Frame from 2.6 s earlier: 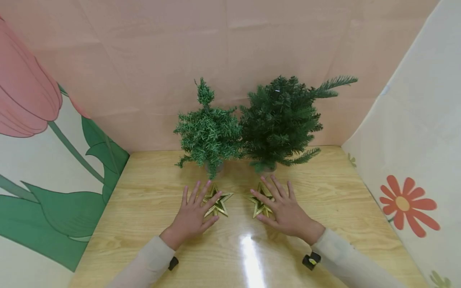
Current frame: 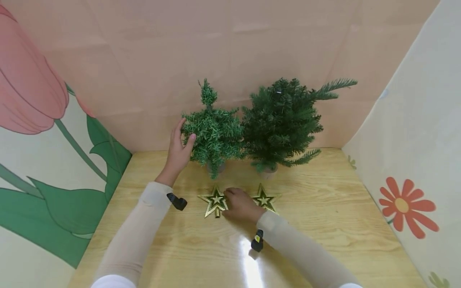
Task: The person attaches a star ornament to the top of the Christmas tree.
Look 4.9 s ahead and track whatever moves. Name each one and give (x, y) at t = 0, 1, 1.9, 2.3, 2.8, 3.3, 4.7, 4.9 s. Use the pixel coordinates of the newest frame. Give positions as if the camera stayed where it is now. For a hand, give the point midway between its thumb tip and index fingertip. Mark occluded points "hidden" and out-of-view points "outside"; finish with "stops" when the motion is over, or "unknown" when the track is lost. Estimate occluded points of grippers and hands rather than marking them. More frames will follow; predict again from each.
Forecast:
gold star tree topper: (216, 202) (218, 203) (219, 203) (219, 202) (220, 200) (220, 190) (220, 158) (219, 150)
right hand: (231, 202) (234, 206) (237, 202) (237, 198) (236, 196) (238, 188) (238, 154) (238, 147)

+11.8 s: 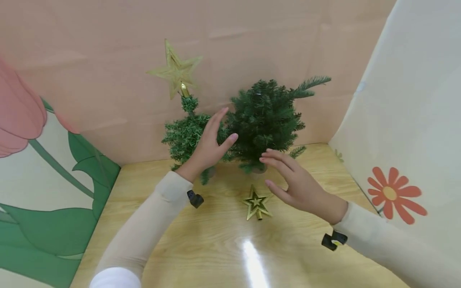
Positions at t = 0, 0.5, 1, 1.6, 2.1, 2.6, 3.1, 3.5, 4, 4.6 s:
right hand: (271, 169) (269, 193) (274, 194) (269, 201) (273, 206) (274, 205) (275, 204) (275, 207) (276, 206) (279, 207)

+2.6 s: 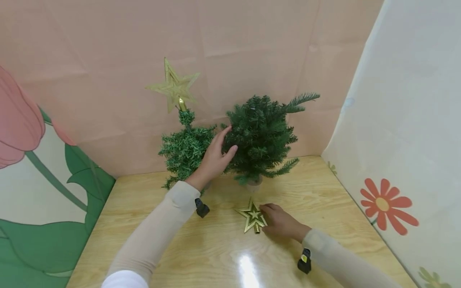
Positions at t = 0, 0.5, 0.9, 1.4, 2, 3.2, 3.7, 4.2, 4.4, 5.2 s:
gold star tree topper: (254, 216) (255, 216) (255, 216) (256, 218) (255, 221) (259, 206) (259, 196) (263, 181) (263, 173) (272, 101)
right hand: (269, 217) (271, 216) (270, 219) (271, 218) (274, 219) (277, 202) (277, 193) (284, 178) (285, 168) (301, 101)

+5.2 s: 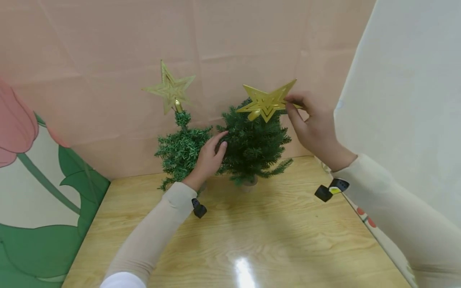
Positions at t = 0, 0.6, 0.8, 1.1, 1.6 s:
gold star tree topper: (267, 102) (267, 90) (266, 91) (265, 92) (262, 94)
right hand: (294, 102) (293, 88) (291, 89) (289, 91) (286, 90)

